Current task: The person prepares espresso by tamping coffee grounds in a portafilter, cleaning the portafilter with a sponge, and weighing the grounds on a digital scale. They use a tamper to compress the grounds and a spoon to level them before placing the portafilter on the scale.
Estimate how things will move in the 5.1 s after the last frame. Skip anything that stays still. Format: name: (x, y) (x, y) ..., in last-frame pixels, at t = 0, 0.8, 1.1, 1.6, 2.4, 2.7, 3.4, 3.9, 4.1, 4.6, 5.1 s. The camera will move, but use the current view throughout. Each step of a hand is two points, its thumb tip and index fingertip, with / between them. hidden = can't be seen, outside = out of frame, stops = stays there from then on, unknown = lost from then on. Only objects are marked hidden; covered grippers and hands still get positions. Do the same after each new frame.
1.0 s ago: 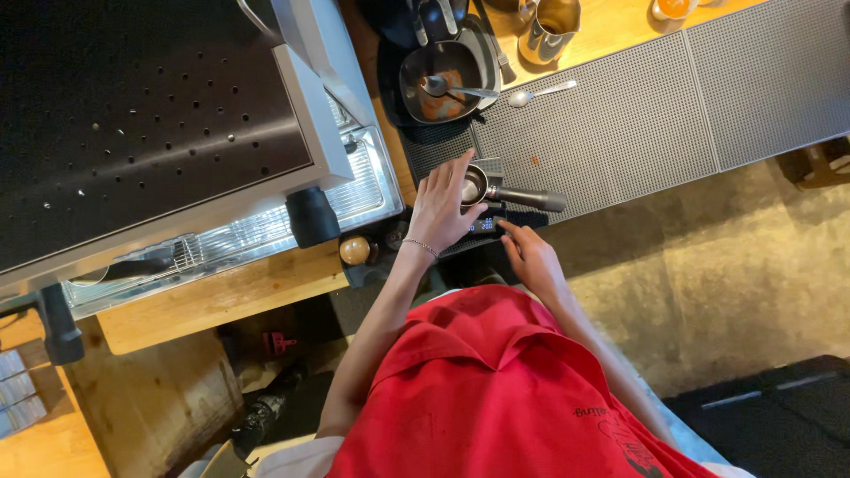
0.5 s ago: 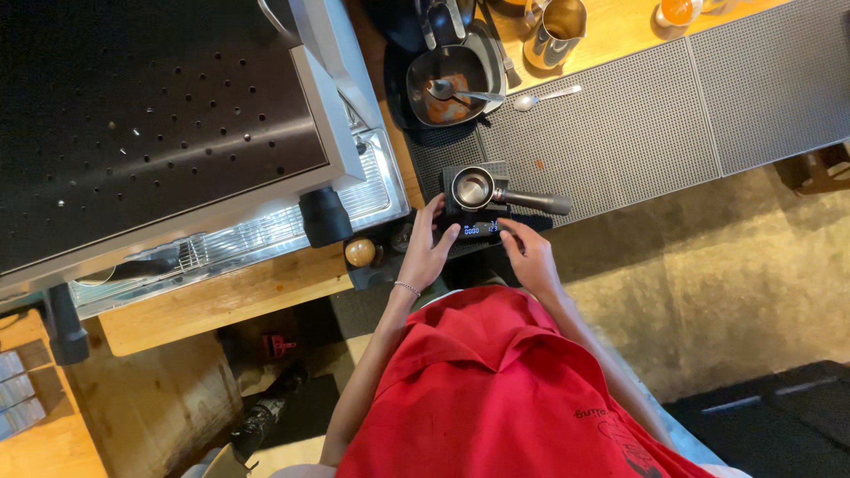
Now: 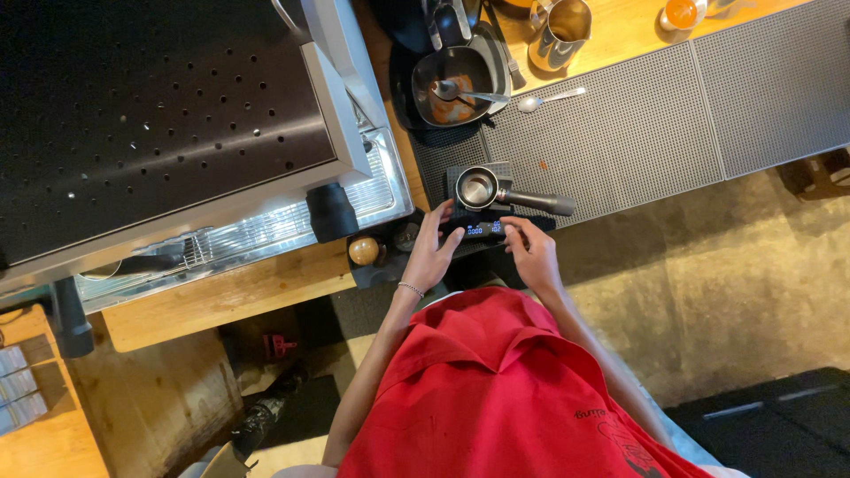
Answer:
steel portafilter with black handle: (501, 195) (501, 195) (501, 195) (502, 193) (497, 175) (481, 86) (451, 32) (454, 34) (454, 36) stops
left hand: (462, 230)/(452, 202) (459, 230)/(450, 203) (457, 229)/(448, 202) (459, 221)/(450, 192) (440, 169)/(442, 150) (430, 120)/(436, 107) (434, 108)/(434, 95) (437, 113)/(438, 101) (434, 129)/(436, 117) (438, 150)/(441, 137) (443, 172)/(447, 159)
right hand: (510, 229)/(501, 221) (517, 218)/(508, 213) (529, 202)/(520, 195) (515, 196)/(526, 172) (514, 192)/(521, 179) (475, 127)/(493, 116) (448, 59)/(461, 61) (450, 61)/(464, 62) (452, 68)/(457, 71) (458, 82)/(466, 80) (473, 139)/(490, 126)

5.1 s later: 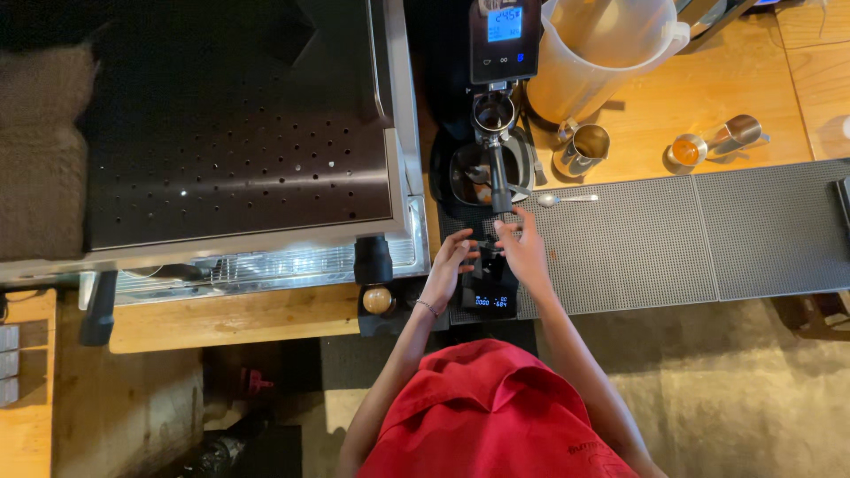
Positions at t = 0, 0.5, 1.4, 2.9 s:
left hand: (464, 242)/(470, 232) (454, 275)/(459, 263) (387, 313)/(393, 299) (295, 338)/(307, 323)
right hand: (497, 221)/(513, 212) (485, 273)/(495, 257) (415, 312)/(414, 299) (326, 342)/(327, 333)

